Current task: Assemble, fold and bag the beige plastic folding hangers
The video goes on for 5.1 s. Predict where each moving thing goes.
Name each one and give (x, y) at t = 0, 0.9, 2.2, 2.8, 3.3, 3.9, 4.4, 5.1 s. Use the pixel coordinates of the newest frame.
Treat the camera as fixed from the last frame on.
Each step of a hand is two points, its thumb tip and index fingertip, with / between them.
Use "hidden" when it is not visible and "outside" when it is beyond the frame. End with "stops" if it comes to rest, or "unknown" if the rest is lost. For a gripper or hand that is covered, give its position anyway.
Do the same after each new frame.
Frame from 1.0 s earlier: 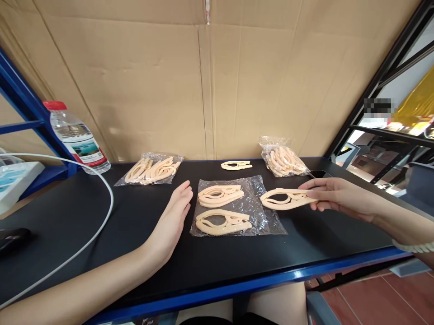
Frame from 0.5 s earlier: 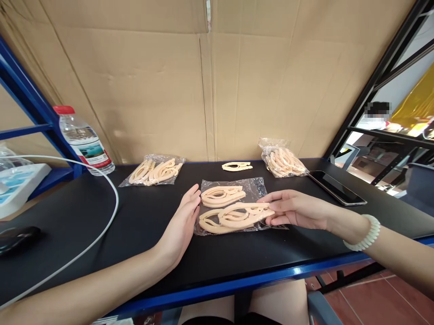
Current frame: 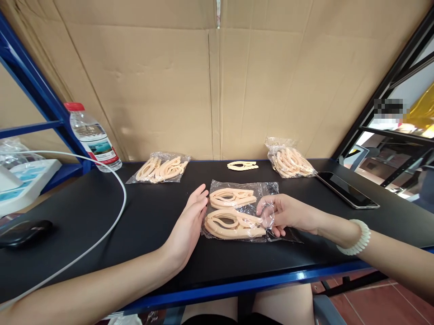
beige folding hanger: (242, 165) (242, 165) (242, 165) (242, 165) (242, 165) (244, 167) (256, 175) (299, 188)
left hand: (207, 195)/(206, 183) (206, 197)/(205, 185) (206, 199)/(207, 186) (206, 198)/(207, 186) (204, 189)/(203, 177) stops
right hand: (261, 228)/(259, 218) (265, 199)/(257, 204) (260, 234)/(242, 221) (261, 241)/(241, 228) (274, 168)/(273, 175) (248, 171)/(247, 169) (267, 175)/(261, 174) (320, 185)/(311, 182)

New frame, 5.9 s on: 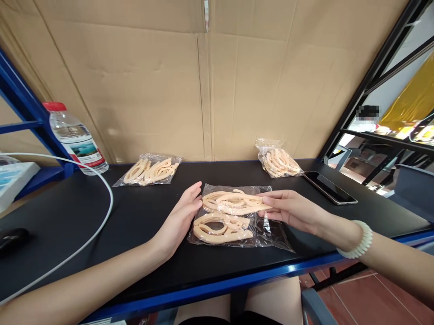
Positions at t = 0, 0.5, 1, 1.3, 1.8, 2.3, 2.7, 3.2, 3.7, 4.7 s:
beige folding hanger: (221, 227) (221, 227) (221, 227) (221, 227) (221, 227) (221, 227) (221, 227) (248, 221) (250, 212) (245, 207)
beige folding hanger: (235, 201) (227, 199) (225, 200) (225, 199) (223, 197) (228, 196) (228, 196) (219, 206) (221, 210) (218, 207)
clear plastic bag of hangers: (236, 217) (234, 217) (234, 218) (234, 218) (232, 214) (236, 214) (237, 213) (234, 212) (232, 207) (228, 205)
left hand: (202, 198)/(202, 182) (202, 199)/(203, 183) (201, 200)/(203, 184) (201, 199)/(202, 184) (201, 198)/(202, 184) (216, 221)/(220, 193) (222, 241)/(231, 206) (241, 240)/(234, 212) (216, 178)/(210, 183) (202, 179)/(203, 176)
right hand: (260, 201)/(255, 198) (247, 202)/(242, 197) (246, 199)/(241, 195) (245, 199)/(243, 194) (250, 194)/(249, 191) (271, 189)/(269, 192) (264, 225)/(269, 232) (251, 184)/(252, 187) (247, 181)/(252, 186) (248, 176)/(244, 173)

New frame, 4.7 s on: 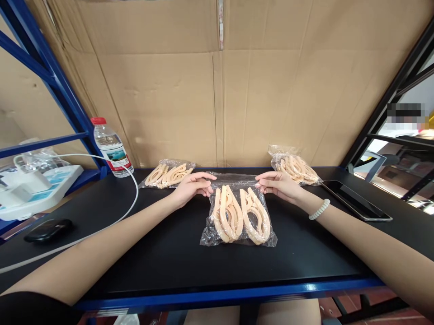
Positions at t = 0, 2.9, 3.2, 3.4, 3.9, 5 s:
beige folding hanger: (256, 215) (232, 205) (235, 208) (236, 209) (236, 209) (240, 185)
beige folding hanger: (228, 213) (202, 217) (206, 217) (209, 218) (209, 217) (213, 188)
clear plastic bag of hangers: (239, 211) (216, 213) (222, 209) (223, 210) (225, 207) (221, 182)
right hand: (260, 183)/(256, 179) (221, 173)/(223, 175) (226, 171)/(230, 172) (226, 176)/(231, 175) (230, 178)/(238, 185) (257, 160)/(253, 154)

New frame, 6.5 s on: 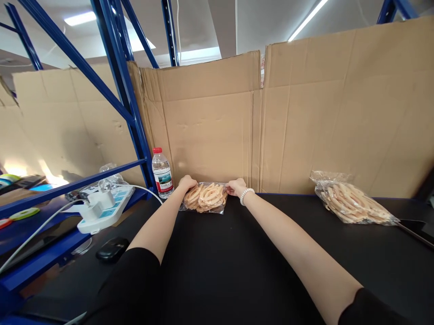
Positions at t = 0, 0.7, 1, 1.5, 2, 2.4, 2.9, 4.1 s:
clear plastic bag of hangers: (349, 197) (349, 197) (349, 197) (349, 197) (349, 197) (356, 192) (364, 198) (295, 206)
left hand: (199, 182)/(195, 180) (198, 177)/(194, 175) (231, 185)/(228, 182) (286, 249)/(295, 250) (287, 254)/(303, 259) (290, 258)/(303, 259) (289, 259)/(302, 259) (267, 207)/(267, 202)

